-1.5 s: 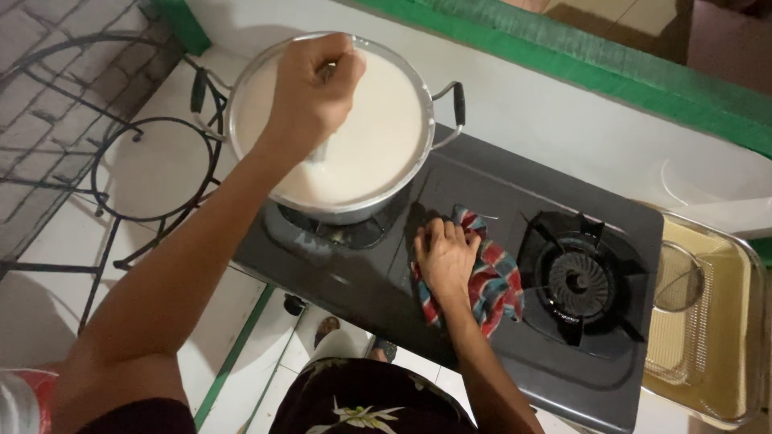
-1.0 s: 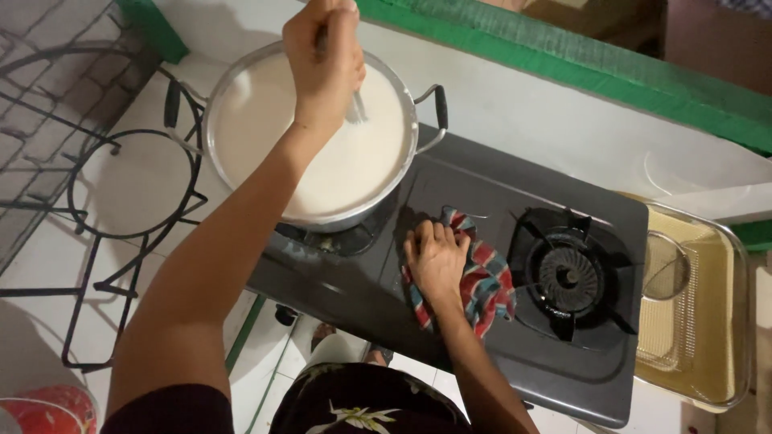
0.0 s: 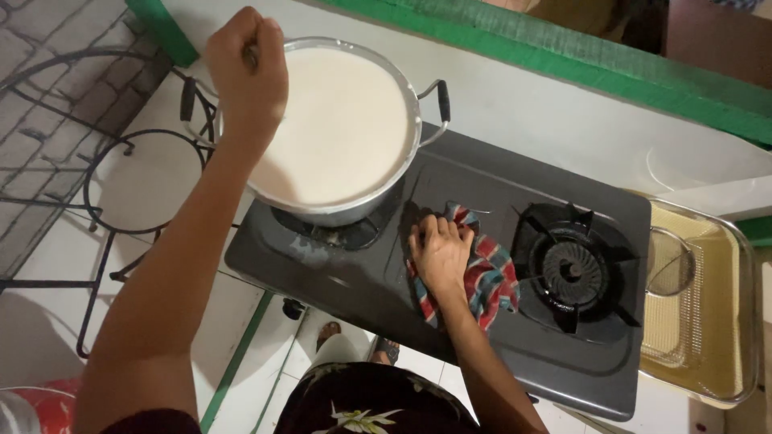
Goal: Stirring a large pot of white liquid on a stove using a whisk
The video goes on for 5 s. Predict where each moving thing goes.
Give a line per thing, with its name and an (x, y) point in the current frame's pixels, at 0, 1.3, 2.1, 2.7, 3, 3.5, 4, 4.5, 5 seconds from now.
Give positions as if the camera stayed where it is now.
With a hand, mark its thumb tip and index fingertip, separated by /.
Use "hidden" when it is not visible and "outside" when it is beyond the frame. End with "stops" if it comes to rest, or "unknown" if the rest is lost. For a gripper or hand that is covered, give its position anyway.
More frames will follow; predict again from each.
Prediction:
metal whisk: (252, 58) (273, 36) (325, 171) (318, 181) (315, 185) (279, 145) (345, 146) (297, 199) (290, 138)
left hand: (265, 21)/(255, 64) outside/(274, 46) (332, 139)/(330, 154) (321, 196)/(318, 151) (296, 353)/(306, 319) (252, 357)/(235, 323) (245, 368)/(217, 329) stops
right hand: (416, 227)/(426, 231) (417, 228)/(427, 232) (418, 234)/(428, 236) (322, 195)/(308, 179) (311, 207)/(336, 179) (286, 157)/(309, 128) (367, 148)/(386, 135) (310, 202)/(328, 195) (294, 138)/(317, 126)

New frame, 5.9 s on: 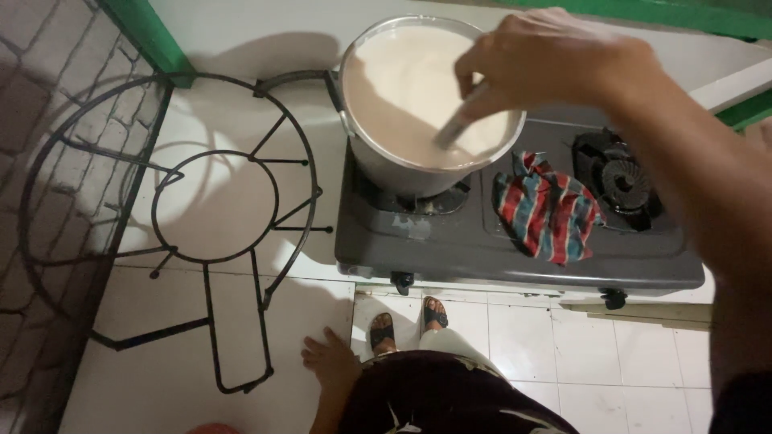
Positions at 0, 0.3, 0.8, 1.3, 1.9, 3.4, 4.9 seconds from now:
metal whisk: (454, 127) (411, 85) (491, 80) (471, 131) (420, 67) (450, 51) (480, 93)
left hand: (359, 356)/(323, 329) (360, 356)/(323, 329) (357, 356)/(323, 329) (359, 356)/(324, 331) (359, 356)/(324, 330) (358, 356)/(323, 330) (347, 340)/(333, 320)
right hand: (452, 145)/(478, 105) (417, 87)/(432, 56) (522, 67)/(525, 54) (470, 139)/(499, 110) (441, 52)/(444, 37) (468, 43)/(476, 27) (497, 93)/(514, 82)

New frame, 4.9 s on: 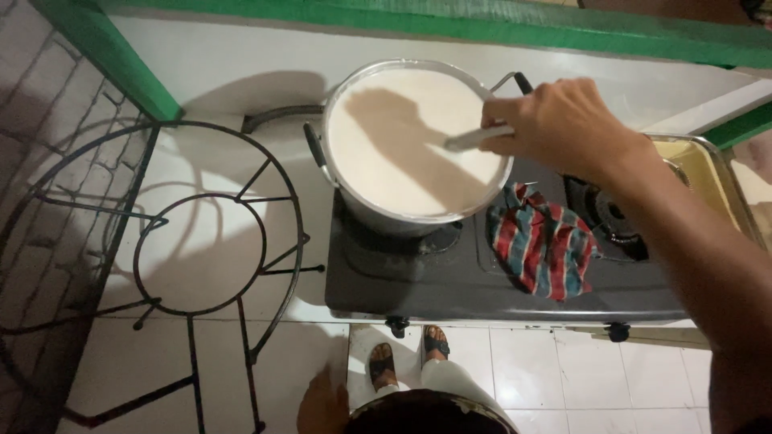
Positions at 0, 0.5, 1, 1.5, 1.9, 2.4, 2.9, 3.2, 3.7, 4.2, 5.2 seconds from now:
metal whisk: (464, 141) (442, 184) (430, 186) (438, 113) (482, 156) (432, 172) (465, 145) (479, 179) (432, 160) (479, 142) (440, 142)
left hand: (342, 384)/(327, 362) (343, 385)/(335, 387) (327, 393)/(329, 400) (340, 398)/(326, 401) (333, 387)/(333, 391) (340, 385)/(330, 375) (342, 390)/(336, 390) (344, 388)/(338, 387) (344, 389)/(340, 384) (342, 395)/(338, 398) (344, 387)/(338, 381)
right hand: (482, 142)/(498, 129) (458, 184)/(466, 176) (448, 191)/(449, 173) (459, 112)/(465, 86) (500, 157)/(512, 145) (445, 181)/(452, 162) (481, 157)/(501, 142) (496, 179)/(509, 169) (439, 162)/(462, 146) (495, 146)/(515, 129) (440, 154)/(464, 135)

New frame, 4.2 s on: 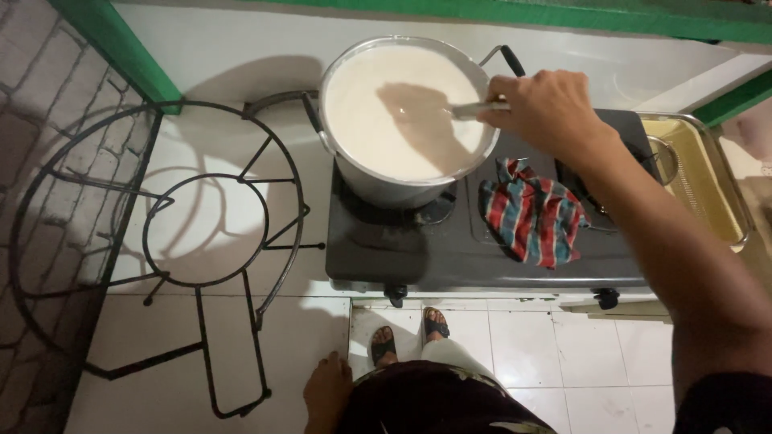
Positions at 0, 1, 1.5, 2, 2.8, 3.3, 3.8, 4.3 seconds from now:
metal whisk: (467, 111) (430, 110) (470, 123) (445, 157) (446, 116) (460, 153) (417, 150) (435, 86)
left hand: (344, 364)/(340, 368) (346, 357)/(340, 353) (347, 357)/(341, 351) (349, 355)/(340, 351) (351, 358)/(344, 360) (349, 355)/(344, 356) (345, 355)/(343, 362) (346, 357)/(341, 353)
right hand: (482, 114)/(501, 98) (430, 120)/(453, 103) (485, 128)/(506, 116) (452, 161)/(474, 150) (458, 117)/(479, 108) (456, 152)/(495, 144) (413, 166)/(442, 139) (442, 88)/(459, 72)

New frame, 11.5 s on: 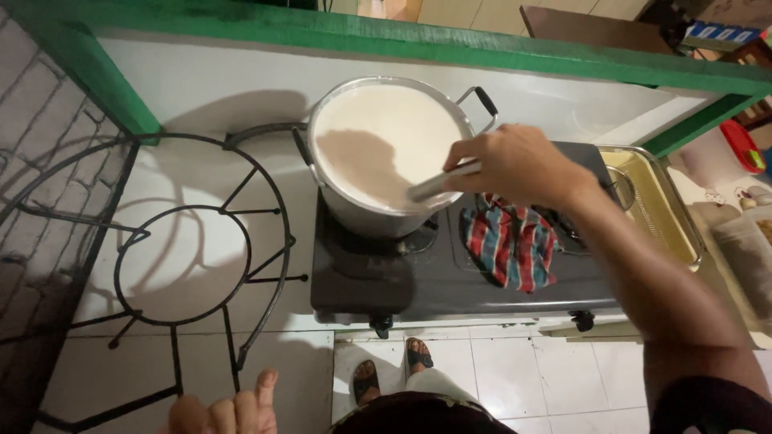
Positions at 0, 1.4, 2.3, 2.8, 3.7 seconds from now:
metal whisk: (429, 187) (385, 172) (437, 121) (403, 178) (435, 113)
left hand: (253, 384)/(249, 410) (167, 415)/outside (191, 399)/(210, 428) (185, 399)/(217, 422) (185, 398)/(210, 422)
right hand: (440, 184)/(450, 178) (386, 168)/(404, 164) (450, 104)/(458, 107) (410, 173)/(420, 166) (447, 95)/(458, 93)

